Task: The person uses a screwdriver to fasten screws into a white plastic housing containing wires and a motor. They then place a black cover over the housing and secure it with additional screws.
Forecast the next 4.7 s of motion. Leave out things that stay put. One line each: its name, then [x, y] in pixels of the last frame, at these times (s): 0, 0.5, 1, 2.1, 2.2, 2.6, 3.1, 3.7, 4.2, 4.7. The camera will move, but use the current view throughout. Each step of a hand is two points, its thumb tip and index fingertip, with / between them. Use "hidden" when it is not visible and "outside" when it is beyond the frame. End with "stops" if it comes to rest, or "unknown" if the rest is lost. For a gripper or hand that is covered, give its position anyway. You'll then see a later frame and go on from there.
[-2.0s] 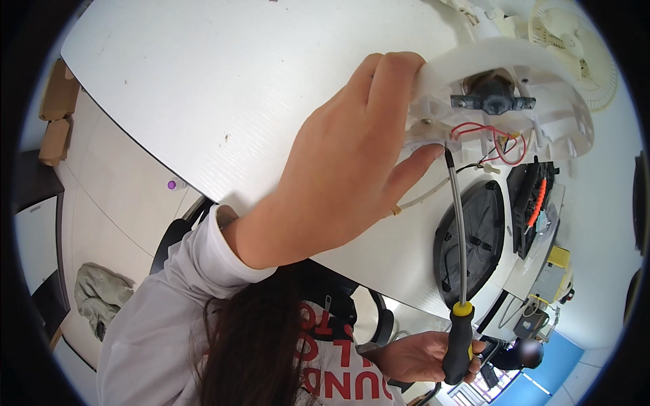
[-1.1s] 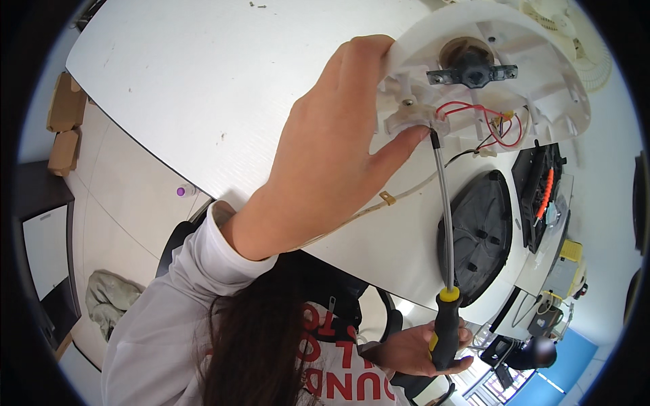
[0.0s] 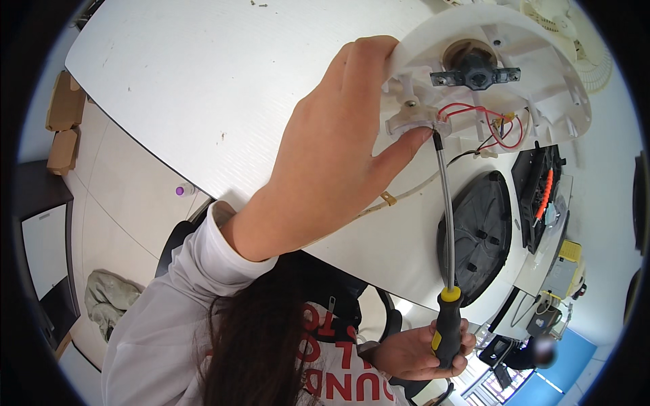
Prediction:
black and yellow screwdriver: [451, 274] [449, 264] [444, 268] [405, 290] [409, 289] [406, 295] [412, 294] [415, 286] [412, 288] [415, 284]
white plastic housing with wires: [485, 88] [482, 88] [476, 90] [462, 89] [463, 91] [466, 91] stops
small silver screw: [434, 128] [430, 127] [417, 126] [386, 134] [390, 134] [382, 143] [383, 142] [387, 134] [378, 136] [381, 135]
left hand: [412, 131]/[398, 53] [408, 131]/[397, 53] [412, 133]/[405, 58] [401, 142]/[387, 46] [397, 139]/[387, 46] [401, 136]/[391, 56] [408, 136]/[394, 50] [404, 135]/[395, 49] [412, 147]/[396, 62] [402, 140]/[393, 47]
right hand: [432, 363]/[455, 361] [443, 345]/[460, 341] [444, 361]/[467, 346] [392, 389]/[429, 398] [397, 385]/[437, 388] [417, 384]/[442, 361] [418, 388]/[442, 388] [416, 371]/[441, 377] [409, 373]/[436, 377] [417, 370]/[441, 369]

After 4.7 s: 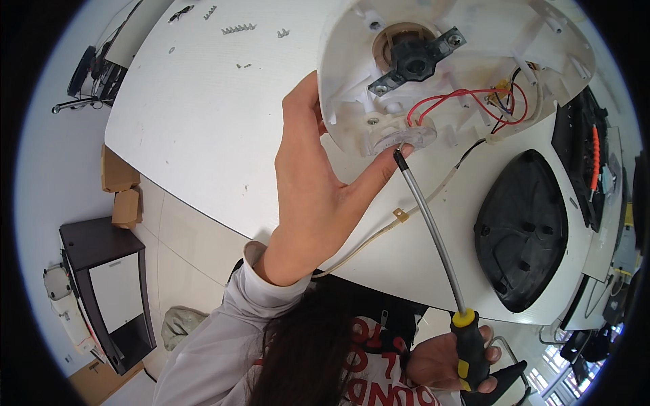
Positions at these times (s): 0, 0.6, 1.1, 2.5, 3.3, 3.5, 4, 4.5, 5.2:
black and yellow screwdriver: [457, 294] [462, 287] [460, 288] [449, 301] [447, 288] [445, 289] [446, 282] [447, 286] [471, 303]
small silver screw: [397, 148] [383, 157] [365, 205] [411, 157] [413, 137] [409, 134] [408, 130] [412, 142] [414, 163]
left hand: [395, 154]/[337, 72] [372, 158]/[273, 70] [334, 192]/[375, 196] [394, 159]/[420, 165] [396, 142]/[417, 146] [395, 141]/[416, 142] [394, 147]/[419, 139] [393, 148]/[416, 144] [401, 154]/[432, 197]
right hand: [455, 386]/[480, 386] [483, 369]/[506, 353] [485, 357]/[513, 330] [430, 393]/outside [423, 374]/outside [422, 370]/outside [428, 358]/[434, 398] [430, 361]/[436, 402] [474, 394]/[485, 398]

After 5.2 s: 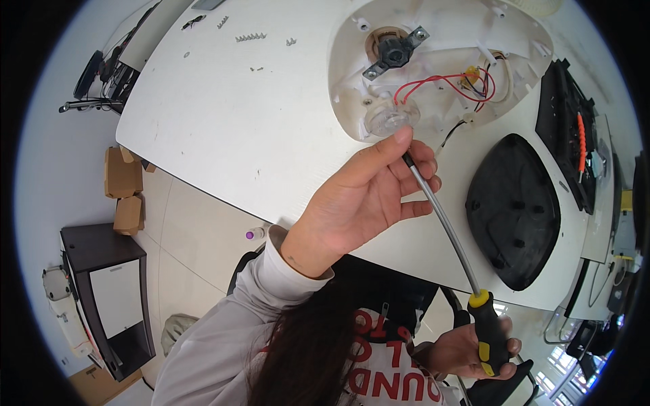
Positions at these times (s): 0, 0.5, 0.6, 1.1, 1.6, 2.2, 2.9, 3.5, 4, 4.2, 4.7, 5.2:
black and yellow screwdriver: [470, 276] [476, 275] [475, 275] [474, 273] [457, 276] [448, 279] [448, 265] [444, 256] [444, 256] [444, 255] [441, 252] [440, 242]
small silver screw: [402, 136] [403, 148] [399, 147] [396, 145] [388, 138] [395, 128] [400, 122] [395, 115] [396, 117] [397, 116] [393, 113] [392, 111]
left hand: [390, 128]/[418, 160] [379, 133]/[411, 120] [374, 130]/[409, 116] [373, 133]/[410, 116] [367, 130]/[402, 117] [367, 133]/[407, 128] [389, 138]/[426, 123] [383, 127]/[422, 120] unknown
right hand: [484, 370]/[496, 372] [493, 360]/[507, 363] [494, 362]/[507, 365] [491, 362]/[504, 362] [456, 380]/[472, 381] [441, 367]/[455, 390] [439, 350]/[446, 377] [433, 332]/[444, 365] [436, 326]/[446, 364] [434, 333]/[444, 366] [434, 335]/[445, 366] [415, 333]/[472, 339]

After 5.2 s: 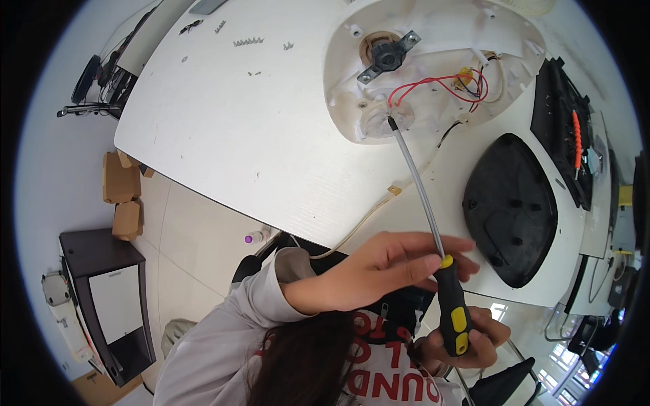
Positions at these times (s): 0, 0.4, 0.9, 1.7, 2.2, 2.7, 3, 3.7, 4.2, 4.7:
black and yellow screwdriver: [438, 242] [435, 246] [432, 241] [428, 238] [423, 238] [443, 237] [452, 227] [451, 248] [454, 250] [462, 248]
left hand: [436, 252]/[467, 239] [436, 261]/[458, 257] [434, 297]/[455, 260] [433, 296]/[444, 266] [365, 202]/[338, 188] [375, 129]/[328, 73] [388, 130]/[344, 83] [387, 129]/[348, 86] stops
right hand: [416, 331]/[473, 336] [427, 332]/[456, 351] [410, 355]/[477, 323] [411, 340]/[467, 345] [429, 332]/[441, 351] [454, 322]/[469, 323] [463, 324]/[492, 302] [449, 335]/[465, 331] [451, 338]/[477, 330] [471, 344]/[492, 330]

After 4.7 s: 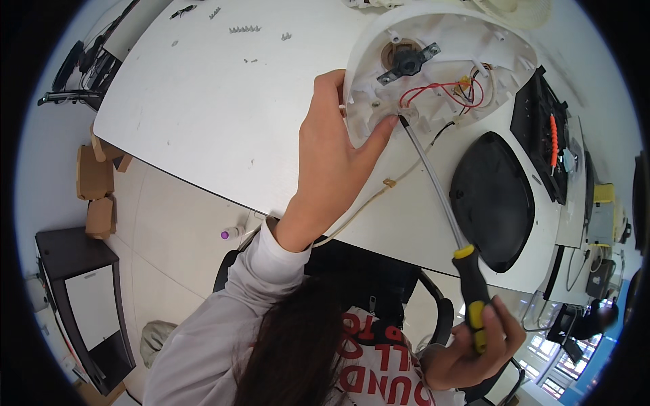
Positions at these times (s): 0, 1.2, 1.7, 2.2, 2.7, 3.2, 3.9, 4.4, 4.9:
black and yellow screwdriver: [456, 232] [448, 235] [457, 230] [461, 222] [458, 221] [522, 213] [538, 151] [566, 259] [465, 267]
small silver screw: [254, 61] [254, 61] [254, 61] [254, 61] [254, 61] [254, 61] [256, 62] [291, 110] [361, 214]
left hand: [391, 119]/[358, 78] [389, 120]/[356, 78] [389, 121]/[356, 78] [390, 121]/[357, 79] [384, 123]/[353, 77] [369, 115]/[338, 68] [249, 67]/[250, 60] [256, 59]/[257, 55] [346, 205]/[344, 196]
right hand: [470, 323]/[489, 306] [447, 327]/[484, 312] [465, 322]/[499, 303] [479, 317]/[500, 294] [480, 303]/[506, 280] [512, 271]/[503, 236] [518, 247]/[509, 186] [509, 325]/[530, 284] [490, 323]/[504, 301]

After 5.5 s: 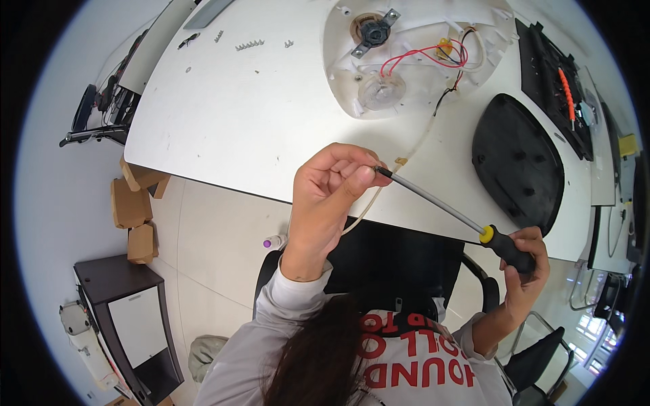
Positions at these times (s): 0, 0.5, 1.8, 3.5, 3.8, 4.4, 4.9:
black and yellow screwdriver: [467, 221] [465, 233] [462, 194] [450, 194] [444, 200] stops
small silver screw: [373, 167] [374, 185] [380, 106] [373, 112] stops
left hand: [367, 172]/[370, 160] [370, 191]/[370, 183] [366, 121]/[334, 84] [368, 115]/[344, 90] [369, 115]/[345, 90] stops
right hand: [505, 268]/[514, 245] [506, 276]/[516, 254] [486, 267]/[514, 252] [471, 261]/[503, 249] [462, 266]/[487, 256] [465, 272]/[489, 253] [457, 280]/[468, 269]

